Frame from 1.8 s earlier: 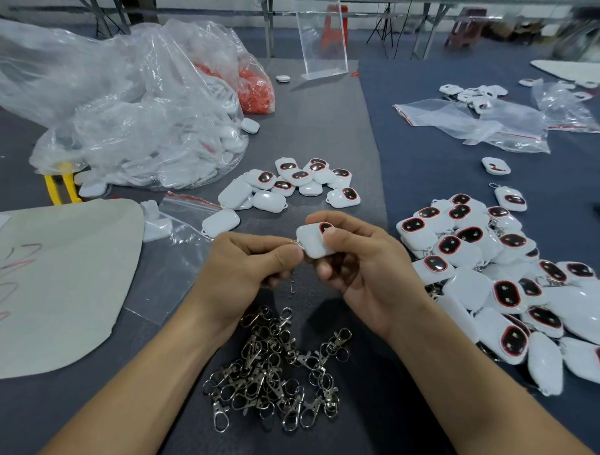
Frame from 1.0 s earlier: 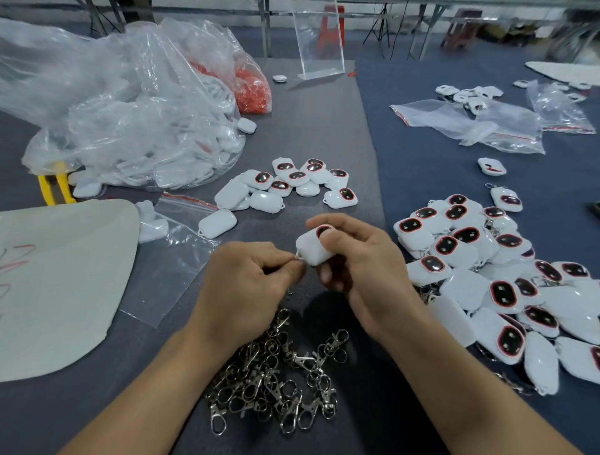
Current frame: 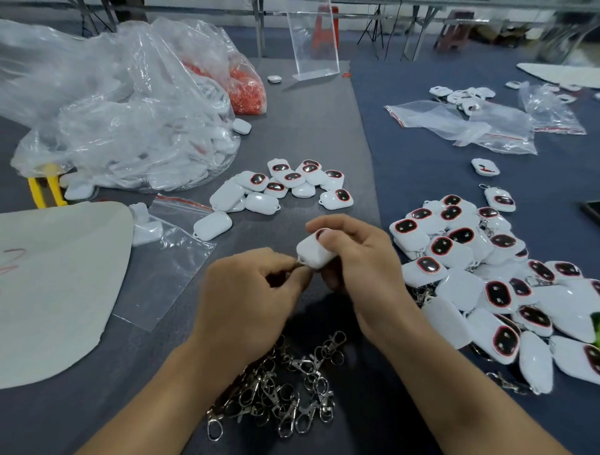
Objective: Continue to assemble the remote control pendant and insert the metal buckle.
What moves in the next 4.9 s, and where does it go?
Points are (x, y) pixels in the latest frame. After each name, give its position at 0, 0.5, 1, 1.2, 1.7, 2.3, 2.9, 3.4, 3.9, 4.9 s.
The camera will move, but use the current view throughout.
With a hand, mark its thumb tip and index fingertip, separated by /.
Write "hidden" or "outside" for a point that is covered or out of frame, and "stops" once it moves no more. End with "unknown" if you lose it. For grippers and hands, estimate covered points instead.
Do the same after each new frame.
white remote pendant: (317, 249) (371, 261) (408, 238) stops
white remote pendant: (336, 199) (336, 199) (328, 199) (325, 199) (376, 198) (318, 229) (321, 244) (333, 246) stops
metal swivel clasp: (296, 265) (366, 278) (408, 258) stops
metal swivel clasp: (334, 342) (334, 342) (334, 342) (334, 342) (335, 348) (310, 300) (289, 259) (289, 255) (288, 257) (292, 260)
left hand: (307, 267)/(304, 269) (298, 270)/(299, 269) (326, 315)/(330, 304) (318, 317)/(330, 308) (340, 371)/(358, 332) (323, 303)/(330, 293) (292, 261)/(295, 255) (284, 253)/(288, 241) (284, 253)/(288, 231) (288, 258)/(296, 249)
right hand: (323, 237)/(307, 231) (366, 233)/(359, 243) (319, 229)/(323, 186) (315, 218)/(329, 193) (383, 201)/(379, 211) (311, 226)/(305, 231) (286, 255)/(304, 252) (298, 258)/(306, 250) (288, 249)/(290, 249) (293, 253)/(288, 251)

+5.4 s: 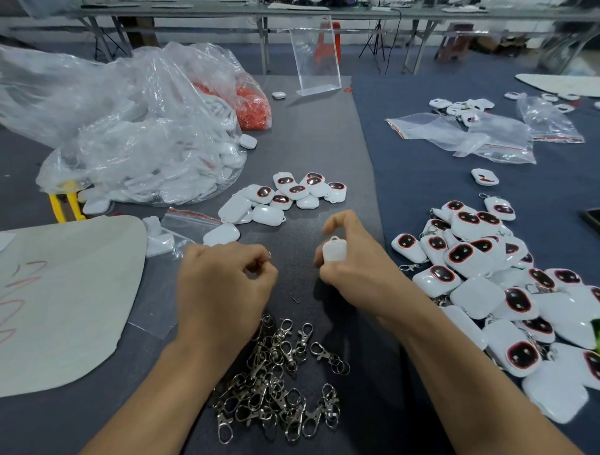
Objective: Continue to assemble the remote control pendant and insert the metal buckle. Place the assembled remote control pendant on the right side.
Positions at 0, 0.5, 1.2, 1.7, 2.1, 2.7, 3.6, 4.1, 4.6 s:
white remote pendant: (335, 250) (318, 255) (313, 269) (320, 266) (325, 263) (318, 253) (317, 251) (323, 250) (313, 259)
metal swivel clasp: (268, 255) (297, 283) (296, 286) (295, 288) (299, 292) (305, 277) (298, 260) hidden hidden
left hand: (266, 264)/(262, 273) (295, 285)/(300, 281) (294, 283)/(302, 279) (295, 282)/(302, 271) (307, 275)/(304, 268) (305, 261)/(309, 262) (302, 258)/(307, 263) (313, 257)/(320, 264) (300, 279)/(292, 294)
right hand: (324, 270)/(320, 237) (318, 263)/(319, 245) (316, 262)/(302, 260) (325, 265)/(311, 265) (328, 263)/(312, 260) (317, 256)/(300, 250) (318, 249)/(303, 246) (322, 245)/(308, 245) (311, 253)/(301, 251)

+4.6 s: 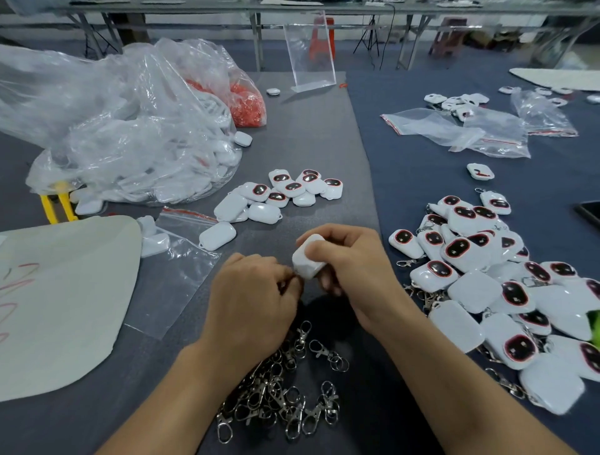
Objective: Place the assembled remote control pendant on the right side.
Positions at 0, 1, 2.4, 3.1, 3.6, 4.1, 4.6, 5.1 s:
white remote pendant: (310, 256) (367, 249) (402, 264) stops
white remote pendant: (332, 189) (332, 189) (329, 227) (327, 245) (318, 270) (328, 261) stops
metal swivel clasp: hidden (364, 269) hidden (404, 290) stops
metal swivel clasp: hidden hidden hidden (264, 273) (288, 261) (293, 261) (290, 263) (290, 257)
left hand: (297, 277)/(290, 292) (322, 285)/(313, 279) (286, 269)/(293, 260) (287, 269)/(287, 272) (286, 255)/(291, 259) (295, 268)/(297, 258) (285, 267)/(293, 264) (287, 257)/(292, 256)
right hand: (309, 250)/(298, 248) (367, 223)/(368, 242) (344, 239)/(332, 228) (304, 246)/(317, 242) (284, 268)/(285, 264) (297, 260)/(295, 263) (289, 265)/(288, 269) (291, 260)/(287, 264)

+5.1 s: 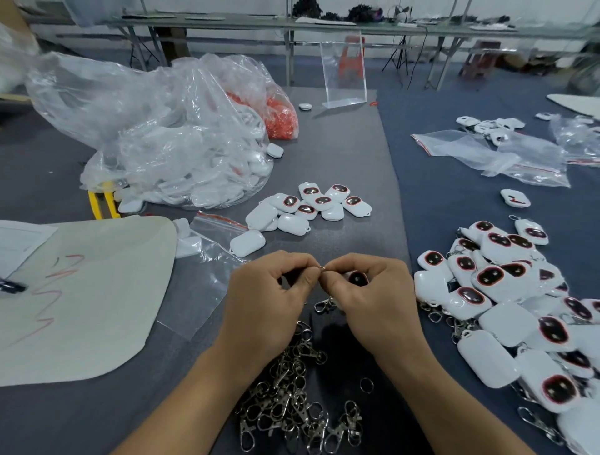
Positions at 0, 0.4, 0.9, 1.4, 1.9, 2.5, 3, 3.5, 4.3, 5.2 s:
white remote pendant: (356, 279) (346, 287) (353, 281) (355, 280) (351, 286) (352, 287) (350, 285) (330, 279) (326, 290) (343, 275)
metal swivel clasp: (321, 269) (320, 273) (318, 277) (321, 283) (318, 293) (318, 295) (287, 268) (307, 288) hidden (319, 293)
left hand: (318, 270)/(324, 269) (318, 272)/(322, 274) (317, 274)/(323, 270) (314, 285)/(324, 275) (315, 300)/(320, 291) (313, 303)/(318, 297) (286, 277)/(288, 262) (311, 300)/(316, 294) (310, 299)/(309, 297) (323, 279)/(321, 280)
right hand: (320, 273)/(318, 276) (323, 278)/(322, 284) (318, 279)/(317, 285) (327, 279)/(320, 284) (322, 291)/(318, 296) (322, 292)/(314, 295) (335, 263)/(328, 266) (328, 281)/(327, 264) (328, 284)/(318, 282) (342, 272)/(331, 264)

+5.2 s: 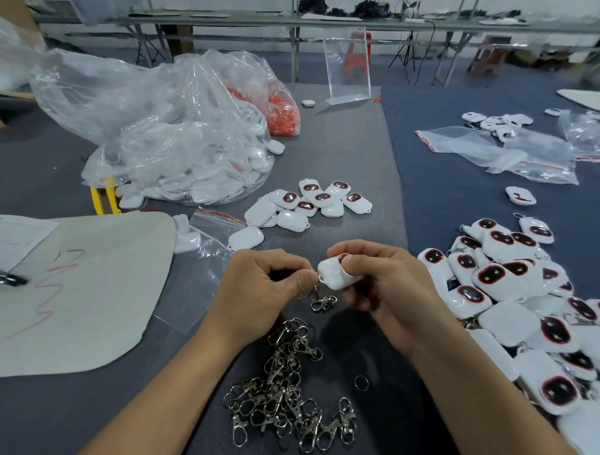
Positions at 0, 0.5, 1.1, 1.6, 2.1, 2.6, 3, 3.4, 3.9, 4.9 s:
white remote pendant: (339, 271) (335, 262) (337, 267) (331, 272) (343, 262) (348, 269) (347, 270) (342, 277) (339, 292) (329, 265)
metal swivel clasp: (315, 289) (314, 268) (318, 282) (314, 276) (310, 269) (313, 274) (327, 281) (323, 292) (318, 287) (308, 279)
left hand: (319, 275)/(316, 276) (326, 271)/(325, 277) (326, 285)/(324, 287) (317, 286)/(306, 299) (326, 274)/(326, 271) (319, 273)/(329, 261) (321, 277)/(330, 269) (316, 278)/(322, 283) (325, 301)/(322, 312) (305, 275)/(300, 286)
right hand: (339, 268)/(327, 260) (335, 259)/(324, 249) (335, 259)/(326, 247) (327, 265)/(321, 254) (347, 256)/(333, 245) (347, 261)/(333, 257) (345, 263)/(331, 261) (339, 265)/(325, 266) (330, 272)/(323, 274) (335, 249)/(334, 249)

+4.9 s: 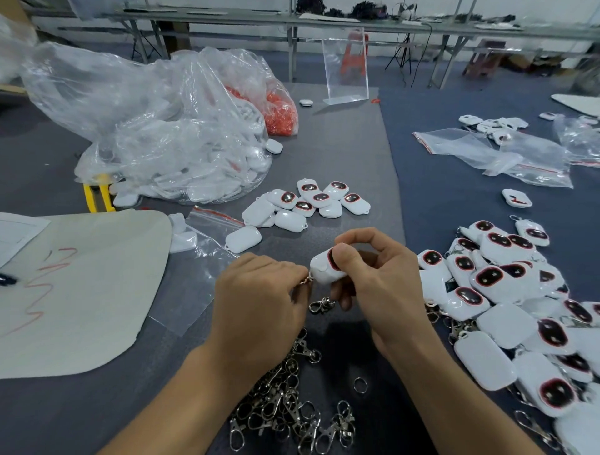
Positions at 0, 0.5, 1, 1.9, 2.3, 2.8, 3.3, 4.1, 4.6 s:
white remote pendant: (328, 266) (334, 270) (325, 278) (358, 252) (395, 259) (439, 266) stops
white remote pendant: (291, 220) (291, 220) (291, 220) (291, 220) (291, 220) (291, 220) (292, 234) (329, 282) (339, 275)
metal swivel clasp: (307, 280) (301, 265) (314, 275) (336, 248) (369, 259) (409, 272) stops
metal swivel clasp: (322, 306) (322, 306) (322, 306) (322, 306) (326, 304) (299, 263) (302, 275) (306, 293) (311, 282)
left hand: (303, 276)/(298, 287) (315, 264)/(312, 250) (307, 273)/(314, 271) (296, 259)/(300, 245) (331, 307)/(335, 287) (301, 263)/(298, 250) (287, 269)/(294, 262) (305, 282)/(317, 271) (309, 270)/(314, 268)
right hand: (334, 250)/(333, 249) (343, 265)/(339, 257) (320, 270)/(317, 276) (343, 265)/(340, 254) (447, 265)/(428, 259) (338, 274)/(306, 240) (295, 237)/(294, 225) (306, 301)/(301, 282) (310, 282)/(309, 284)

